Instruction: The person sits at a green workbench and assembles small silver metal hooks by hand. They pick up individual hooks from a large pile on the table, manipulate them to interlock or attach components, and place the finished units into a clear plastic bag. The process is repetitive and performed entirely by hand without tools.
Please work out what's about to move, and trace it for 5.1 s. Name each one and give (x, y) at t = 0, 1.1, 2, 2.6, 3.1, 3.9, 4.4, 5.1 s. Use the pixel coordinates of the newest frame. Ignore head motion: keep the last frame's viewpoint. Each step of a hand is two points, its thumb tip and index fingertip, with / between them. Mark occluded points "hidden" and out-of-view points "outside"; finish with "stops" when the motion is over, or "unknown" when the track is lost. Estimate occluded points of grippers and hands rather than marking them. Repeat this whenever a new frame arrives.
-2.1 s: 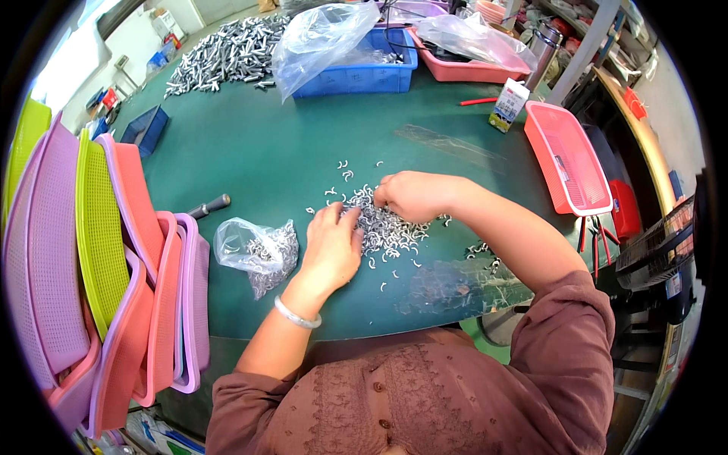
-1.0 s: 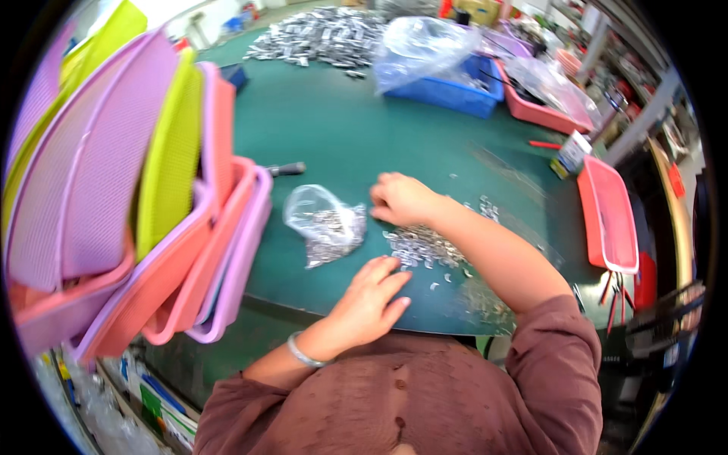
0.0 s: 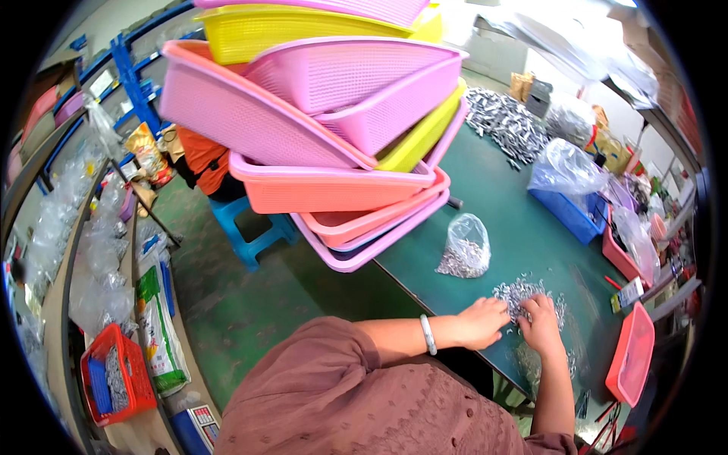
handful of small silver metal hooks: hidden hidden hidden hidden (506, 320) (497, 303) (493, 308) (499, 311)
left hand: (495, 337)/(504, 322) (489, 323)/(503, 317) (480, 322)/(493, 315) (479, 326)/(489, 315) (499, 319)/(509, 312) (497, 299)/(499, 304) (490, 300)/(495, 304) (497, 305)/(496, 311)
right hand: (521, 318)/(522, 306) (520, 322)/(518, 312) (510, 328)/(512, 322) (510, 326)/(511, 322) (511, 320)/(507, 318) (506, 329)/(506, 326) (512, 325)/(514, 321) (505, 314)/(507, 309)

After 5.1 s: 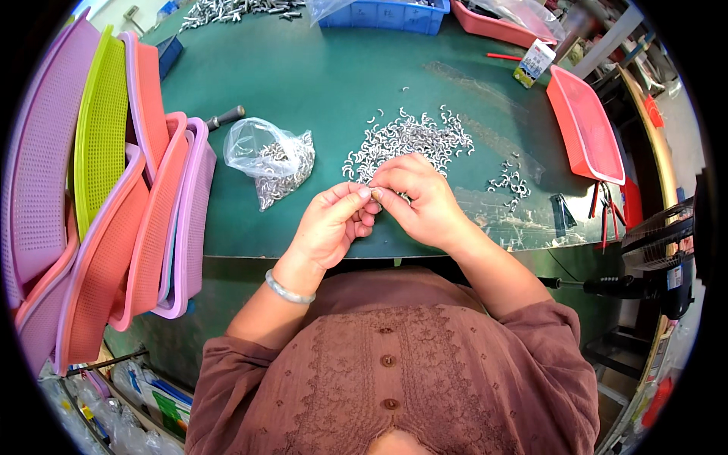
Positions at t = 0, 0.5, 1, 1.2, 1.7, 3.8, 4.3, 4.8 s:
handful of small silver metal hooks: (370, 195) (350, 193) (348, 201) (342, 204) hidden (333, 229) (337, 229) (349, 229)
left hand: (361, 188)/(367, 195) (342, 188)/(351, 194) (341, 188)/(348, 197) (336, 195)/(339, 205) (342, 207)/(333, 213) (331, 207)/(341, 205) (337, 206)/(347, 207) (347, 201)/(354, 207)
right hand: (380, 192)/(377, 186) (396, 195)/(392, 190) (395, 200)/(391, 195) (394, 200)/(390, 194) (391, 198)/(389, 193) (390, 213)/(386, 208) (388, 209)/(384, 203) (368, 209)/(360, 194)

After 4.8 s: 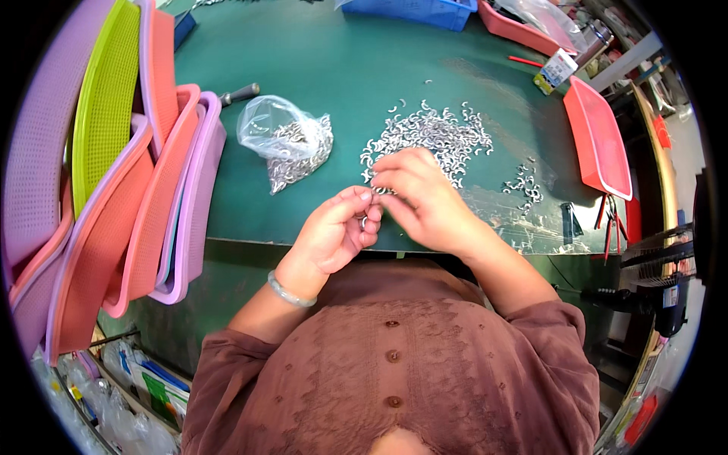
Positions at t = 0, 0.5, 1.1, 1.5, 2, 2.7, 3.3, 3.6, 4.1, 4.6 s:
handful of small silver metal hooks: (364, 220) (349, 212) (349, 212) (351, 218) (351, 224) (351, 226) (351, 213) (350, 209) (350, 211) (359, 216)
left hand: (364, 190)/(371, 198) (345, 188)/(355, 193) (343, 195)/(350, 193) (350, 198)/(359, 193) (353, 201)/(362, 197) (359, 197)/(366, 197) (346, 182)/(356, 191) (343, 179)/(354, 186) (342, 181)/(354, 188) (351, 184)/(366, 193)
right hand: (387, 200)/(380, 184) (399, 208)/(397, 201) (398, 203)/(395, 199) (399, 204)/(396, 196) (397, 203)/(394, 196) (392, 200)/(392, 195) (390, 201)/(387, 195) (392, 203)/(388, 195) (397, 206)/(391, 198) (378, 191)/(370, 181)

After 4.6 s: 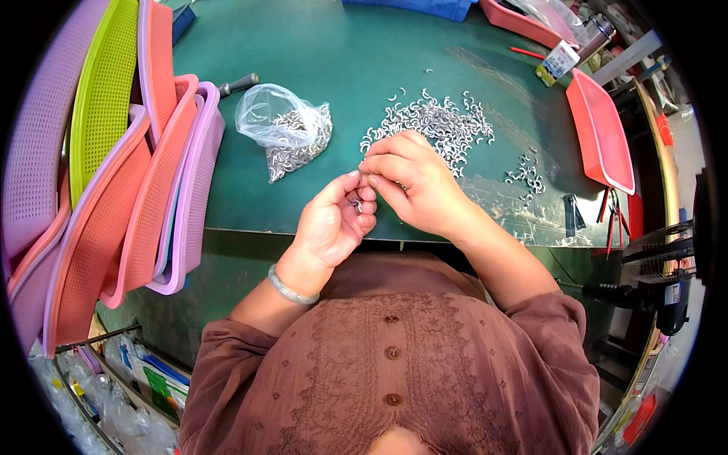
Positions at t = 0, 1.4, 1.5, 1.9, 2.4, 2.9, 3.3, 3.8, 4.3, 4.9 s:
handful of small silver metal hooks: (357, 205) (347, 207) (350, 209) (357, 205) (354, 204) (346, 201) (353, 203) (371, 213) stops
left hand: (349, 172)/(364, 181) (345, 188)/(350, 184) (352, 189)/(359, 182) (356, 177)/(368, 179) (353, 178)/(362, 180) (338, 183)/(350, 182) (356, 180)/(364, 180) (373, 185)/(382, 193) (371, 187)/(375, 194) (372, 183)/(377, 189)
right hand: (376, 179)/(368, 168) (391, 192)/(390, 185) (392, 189)/(393, 182) (390, 187)/(388, 174) (400, 196)/(397, 185) (386, 189)/(388, 181) (397, 179)/(393, 173) (400, 194)/(394, 182) (393, 192)/(391, 179) (391, 195)/(388, 177)

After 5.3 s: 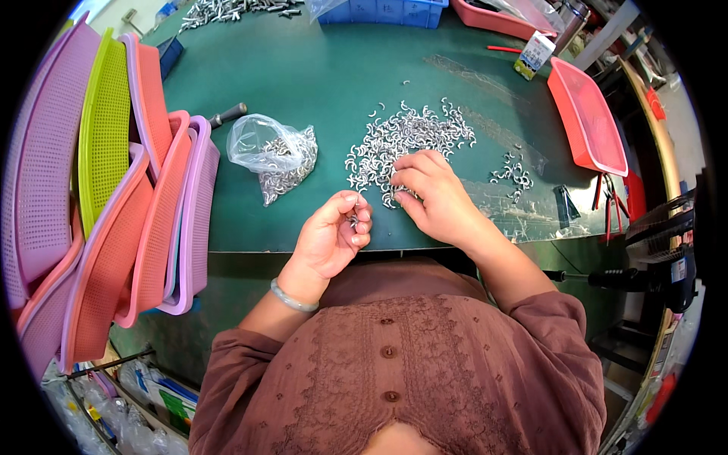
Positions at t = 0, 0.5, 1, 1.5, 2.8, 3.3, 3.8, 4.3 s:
left hand: (349, 196)/(357, 202) (349, 198)/(358, 202) (349, 197)/(356, 203) (351, 201)/(355, 205) (360, 192)/(371, 194) (368, 201)/(376, 199) (352, 206)/(361, 196) (355, 197)/(362, 205)
right hand: (399, 196)/(396, 183) (394, 212)/(392, 201) (394, 204)/(396, 196) (392, 206)/(396, 196) (387, 202)/(388, 191) (382, 210)/(383, 201) (409, 207)/(407, 200) (400, 207)/(399, 201)

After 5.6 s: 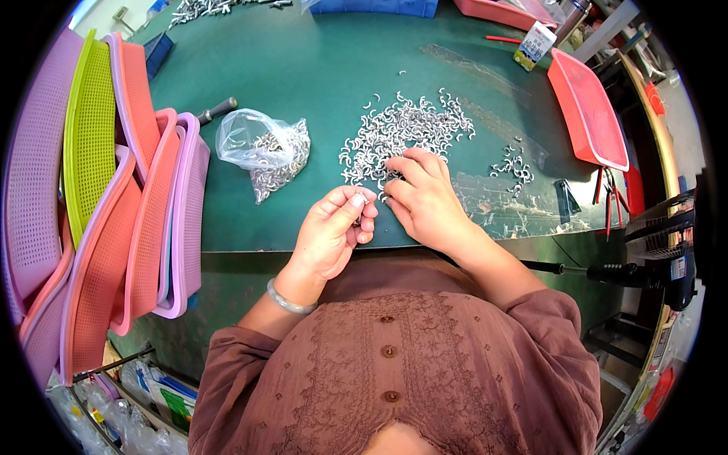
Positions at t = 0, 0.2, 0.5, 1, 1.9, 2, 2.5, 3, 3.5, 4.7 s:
left hand: (357, 195)/(368, 197) (356, 195)/(368, 198) (348, 198)/(362, 197) (349, 198)/(358, 198) (357, 184)/(364, 192) (355, 184)/(362, 193) (343, 184)/(351, 193) (341, 192)/(345, 199) (358, 196)/(365, 194) (368, 195)/(375, 205)
right hand: (393, 200)/(392, 189) (394, 201)/(393, 193) (395, 196)/(393, 189) (393, 195)/(390, 191) (388, 199)/(387, 190) (390, 203)/(388, 193) (397, 203)/(394, 197) (394, 211)/(394, 204) (393, 205)/(392, 200) (388, 202)/(385, 198)

